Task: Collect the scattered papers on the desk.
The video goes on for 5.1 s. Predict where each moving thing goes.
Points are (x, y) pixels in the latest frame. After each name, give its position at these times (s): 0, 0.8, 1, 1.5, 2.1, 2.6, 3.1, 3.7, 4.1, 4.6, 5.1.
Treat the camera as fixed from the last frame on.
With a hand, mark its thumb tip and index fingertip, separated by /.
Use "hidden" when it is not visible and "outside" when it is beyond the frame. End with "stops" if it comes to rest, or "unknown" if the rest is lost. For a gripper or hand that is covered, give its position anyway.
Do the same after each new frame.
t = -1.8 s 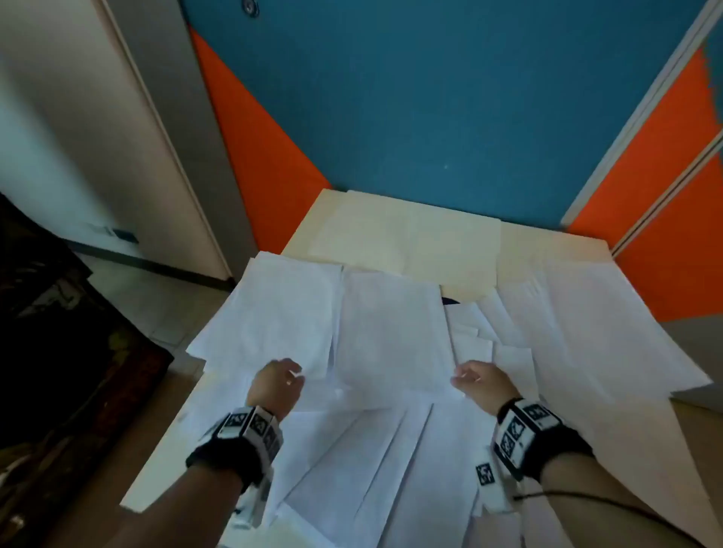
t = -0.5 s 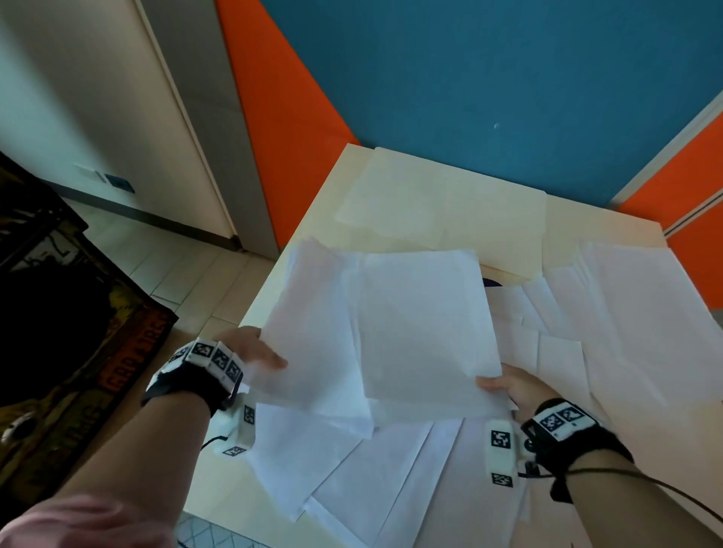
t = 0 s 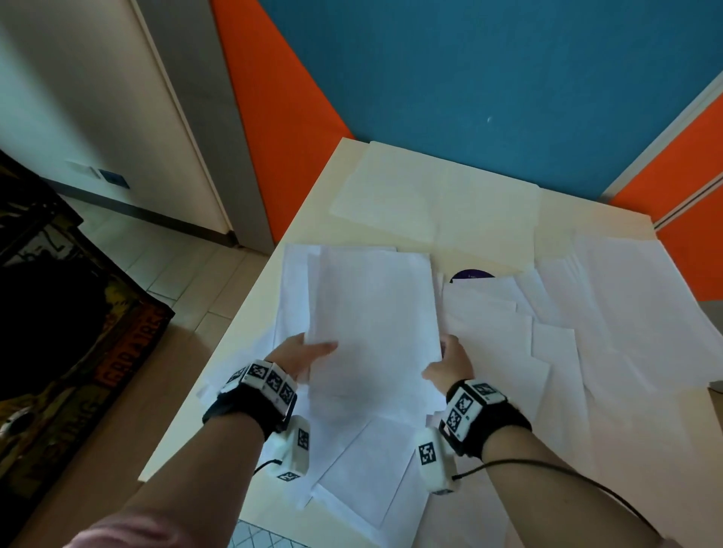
stack of white papers: (367, 328) (265, 333) (273, 341) (280, 335) (325, 319) (413, 320) (394, 340) (379, 376) (380, 395) (407, 399) (451, 364)
loose white paper sheets: hidden (368, 320) (368, 320) (402, 342) (470, 301) hidden hidden hidden hidden hidden hidden
left hand: (338, 340)/(331, 345) (239, 365)/(221, 370) (238, 375)/(232, 375) (245, 368)/(238, 371) (296, 351)/(289, 343) (336, 314)/(341, 315) (350, 344)/(343, 330) (319, 376)/(330, 350) (344, 377)/(336, 355) (369, 387)/(362, 363) (408, 339)/(396, 331)
right hand: (430, 371)/(433, 343) (405, 349)/(454, 342) (391, 346)/(454, 322) (442, 349)/(449, 338) (559, 334)/(559, 316) (511, 330)/(517, 312) (498, 312)/(485, 313) (456, 325)/(456, 323) (458, 349)/(457, 327) (458, 340)/(455, 342) (599, 369)/(597, 367)

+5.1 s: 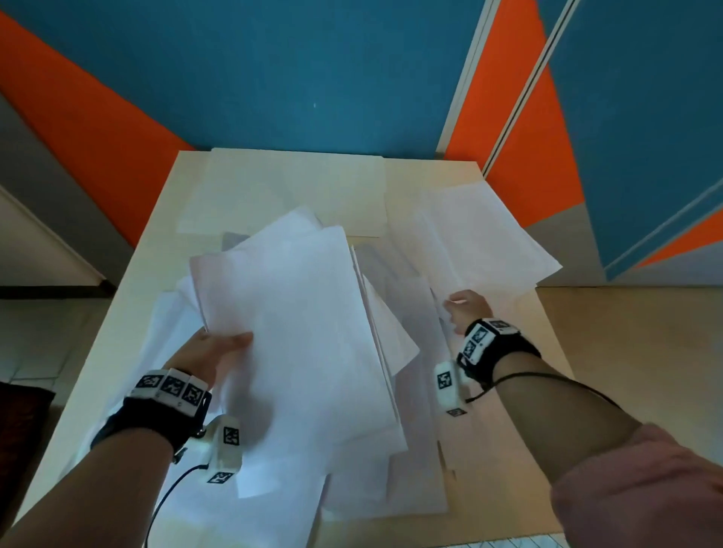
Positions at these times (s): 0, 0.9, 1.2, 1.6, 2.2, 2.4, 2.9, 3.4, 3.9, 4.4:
stack of white papers: (299, 345) (324, 330) (317, 334) (314, 336) (331, 300) (321, 303) (325, 305) (351, 251) (338, 290) (418, 303)
loose white paper sheets: (483, 240) (473, 252) (471, 250) (467, 215) hidden hidden hidden hidden hidden hidden
left hand: (259, 335)/(254, 331) (278, 318)/(287, 315) (273, 323)/(285, 321) (271, 325)/(278, 320) (276, 324)/(283, 310) (275, 308)/(281, 303) (253, 263)/(286, 282) (289, 296)/(304, 282) (262, 292)/(262, 278) (240, 389)/(182, 364)
right hand: (443, 303)/(444, 301) (491, 280)/(533, 254) (511, 277)/(533, 262) (530, 230)/(524, 224) (387, 293)/(389, 277) (376, 308)/(380, 284) (378, 313)/(377, 291) (384, 296)/(385, 299) (393, 283)/(390, 265) (450, 305)/(452, 292)

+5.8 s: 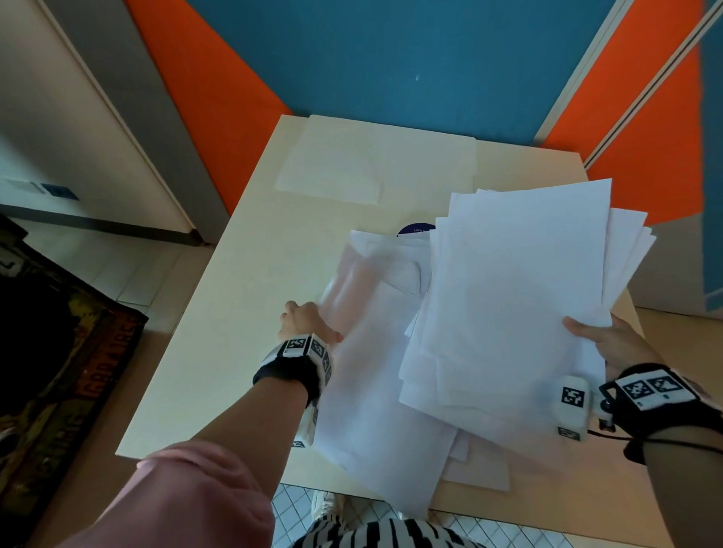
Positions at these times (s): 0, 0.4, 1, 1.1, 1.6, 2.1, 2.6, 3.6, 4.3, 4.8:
stack of white papers: (520, 311) (525, 318) (542, 308) (541, 305) (517, 320) (525, 312) (540, 288) (518, 313) (595, 321) (598, 328)
loose white paper sheets: (367, 384) (370, 374) (355, 306) (348, 296) (369, 329) (363, 322) (388, 279) hidden hidden hidden
loose white paper sheets: hidden hidden (436, 448) (436, 448) (436, 448) (436, 448) (436, 448) (436, 448) (454, 352) (444, 330)
left hand: (340, 338)/(311, 318) (341, 326)/(318, 326) (299, 298)/(271, 299) (289, 299)/(266, 300) (332, 302)/(310, 307) (329, 301)/(307, 295) (323, 265)/(320, 255) (444, 299)/(426, 290) (398, 326)/(378, 320) (383, 298)/(351, 286)
right hand: (553, 308)/(555, 302) (573, 323)/(571, 313) (592, 315)/(592, 307) (591, 310)/(590, 305) (567, 319)/(573, 312) (571, 312)/(580, 309) (568, 300)/(569, 291) (560, 320)/(571, 320) (644, 334)/(641, 338) (648, 336)/(643, 339)

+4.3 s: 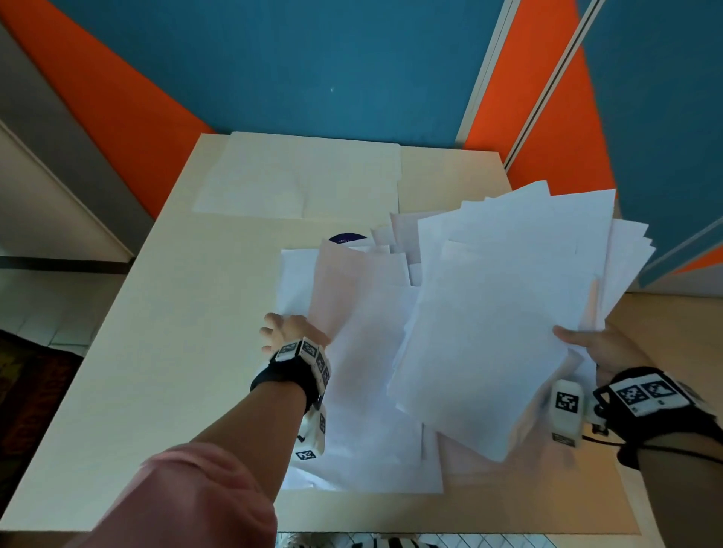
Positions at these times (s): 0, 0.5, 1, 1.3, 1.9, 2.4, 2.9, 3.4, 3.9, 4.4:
stack of white papers: (503, 316) (504, 324) (494, 318) (470, 314) (360, 339) (347, 339) (300, 327) (277, 335) (263, 342) (274, 327)
loose white paper sheets: (359, 367) (344, 347) (295, 304) (276, 279) hidden hidden hidden hidden hidden hidden
loose white paper sheets: hidden hidden hidden hidden hidden (494, 273) (494, 273) (477, 261) (453, 230) (429, 188)
left hand: (321, 343)/(302, 338) (301, 316)/(270, 307) (248, 281)/(239, 282) (237, 262)/(236, 269) (324, 316)/(324, 311) (313, 331)/(311, 320) (256, 322)/(246, 319) (231, 339)/(232, 341) (213, 343)/(203, 341) (222, 327)/(210, 327)
right hand: (539, 326)/(547, 327) (543, 328)/(547, 329) (549, 335)/(544, 332) (510, 325)/(514, 319) (433, 331)/(426, 310) (415, 332)/(415, 303) (502, 299)/(504, 295) (473, 301)/(495, 285) (485, 270)/(481, 266) (442, 258)/(444, 253)

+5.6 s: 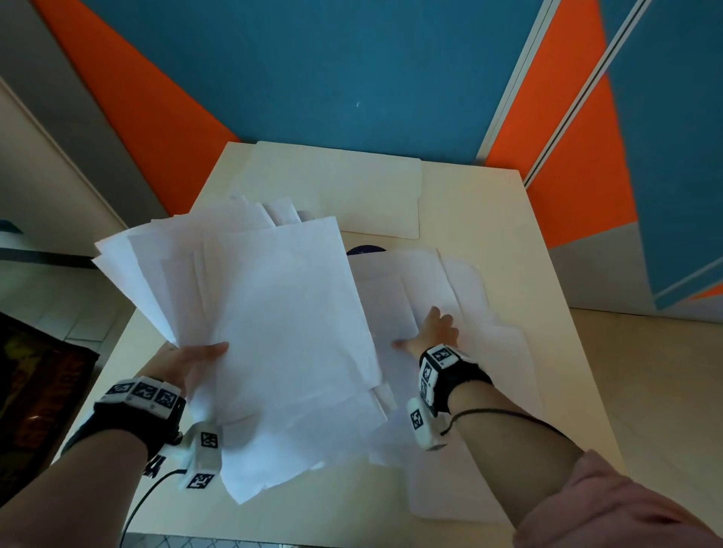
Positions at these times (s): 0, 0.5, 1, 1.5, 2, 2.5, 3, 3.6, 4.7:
stack of white papers: (271, 333) (227, 334) (253, 336) (300, 324) (307, 340) (272, 336) (252, 342) (300, 330) (240, 333)
loose white paper sheets: (407, 316) (394, 337) (424, 237) (340, 319) hidden hidden hidden hidden hidden
loose white paper sheets: (463, 475) (463, 475) (463, 475) (463, 475) (463, 475) (440, 407) (442, 344) (336, 332) hidden
loose white paper sheets: hidden hidden hidden hidden (429, 290) (429, 290) (429, 290) (429, 290) (402, 342)
left hand: (231, 350)/(228, 342) (186, 357)/(190, 351) (209, 351)/(206, 346) (263, 329)/(256, 321) (263, 341)/(259, 336) (225, 339)/(222, 332) (203, 347)/(200, 338) (242, 333)/(243, 318) (190, 337)/(186, 326)
right hand: (394, 340)/(432, 315) (429, 329)/(465, 305) (458, 252)/(460, 243) (381, 316)/(385, 300) (393, 313)/(393, 310) (468, 384)/(505, 383) (470, 314)/(478, 306) (373, 291)/(379, 286) (421, 347)/(455, 341)

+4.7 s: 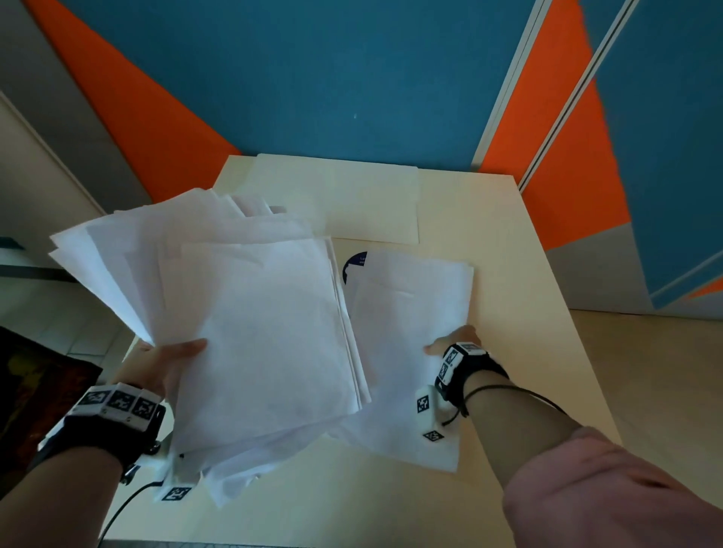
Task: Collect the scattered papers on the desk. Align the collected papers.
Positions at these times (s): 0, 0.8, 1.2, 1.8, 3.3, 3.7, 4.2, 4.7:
stack of white papers: (249, 339) (255, 340) (337, 337) (371, 199) (363, 243) (359, 259) (361, 271) (360, 279)
loose white paper sheets: (407, 345) (393, 287) hidden hidden hidden hidden hidden hidden
left hand: (201, 344)/(197, 334) (231, 343)/(224, 327) (291, 343)/(291, 321) (327, 271)/(318, 249) (308, 262)/(309, 248) (318, 274)/(306, 238) (315, 275)/(296, 230) (316, 280)/(304, 237)
right hand: (425, 349)/(459, 343) (435, 282)/(438, 269) (393, 328)/(393, 309) (430, 263)/(447, 241) (420, 279)/(435, 257) (417, 283)/(425, 258) (456, 222)/(466, 209) (448, 185)/(437, 185)

